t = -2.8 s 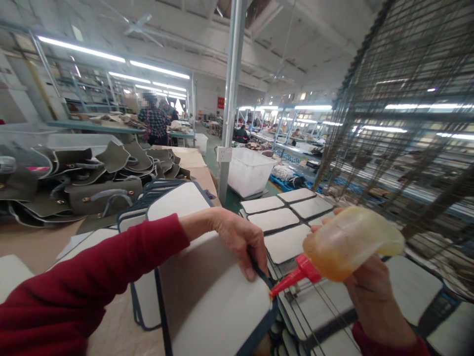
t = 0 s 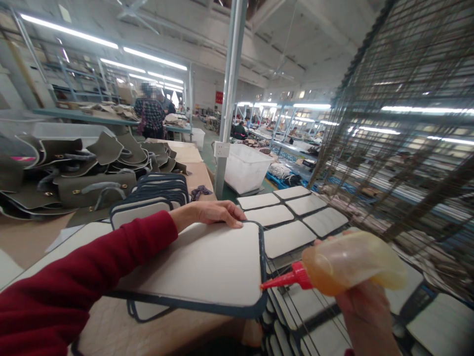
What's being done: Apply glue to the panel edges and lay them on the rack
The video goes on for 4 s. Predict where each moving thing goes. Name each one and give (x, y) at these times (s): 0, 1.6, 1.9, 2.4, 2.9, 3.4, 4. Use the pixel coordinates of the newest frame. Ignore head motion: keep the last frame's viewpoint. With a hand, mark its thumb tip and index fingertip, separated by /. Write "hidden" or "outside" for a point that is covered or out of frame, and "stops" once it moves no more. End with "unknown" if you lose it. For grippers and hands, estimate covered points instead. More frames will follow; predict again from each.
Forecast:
glue squeeze bottle with red nozzle: (347, 264) (353, 261) hidden hidden hidden (311, 244) (308, 246)
left hand: (244, 229)/(248, 234) (235, 210)/(237, 210) (233, 210)/(234, 210) (229, 210)/(225, 208) (227, 208)/(223, 208) (225, 205)/(221, 207) (228, 202)/(223, 205)
right hand: (356, 263)/(352, 236) (359, 264)/(362, 257) unknown

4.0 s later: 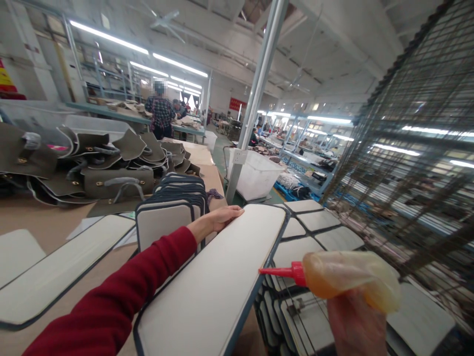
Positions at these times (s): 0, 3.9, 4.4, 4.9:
glue squeeze bottle with red nozzle: (344, 274) hidden (370, 287) (311, 280)
white panel with dark edging: (218, 277) (248, 236) (261, 219) (279, 234)
left hand: (249, 212)/(243, 214) (231, 198)/(233, 197) (235, 191)/(239, 194) (247, 223)/(253, 217)

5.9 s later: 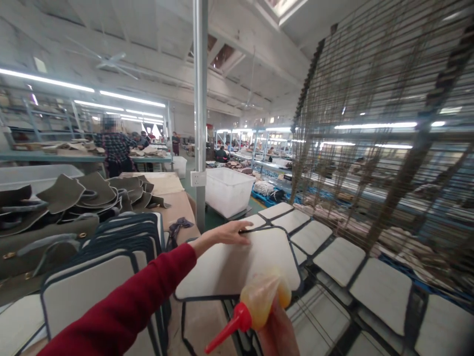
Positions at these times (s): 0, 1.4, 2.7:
glue squeeze bottle with red nozzle: (261, 300) (413, 309) (431, 355)
white panel with dark edging: (238, 264) (229, 305) (221, 295)
left hand: (250, 243)/(255, 229) (252, 277)/(266, 271) (242, 267)/(257, 266)
right hand: (274, 292)/(265, 279) (424, 315)/(431, 288) outside/(427, 315)

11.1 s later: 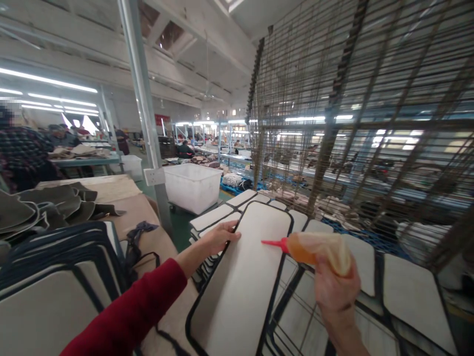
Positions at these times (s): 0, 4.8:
left hand: (247, 237)/(249, 227) outside

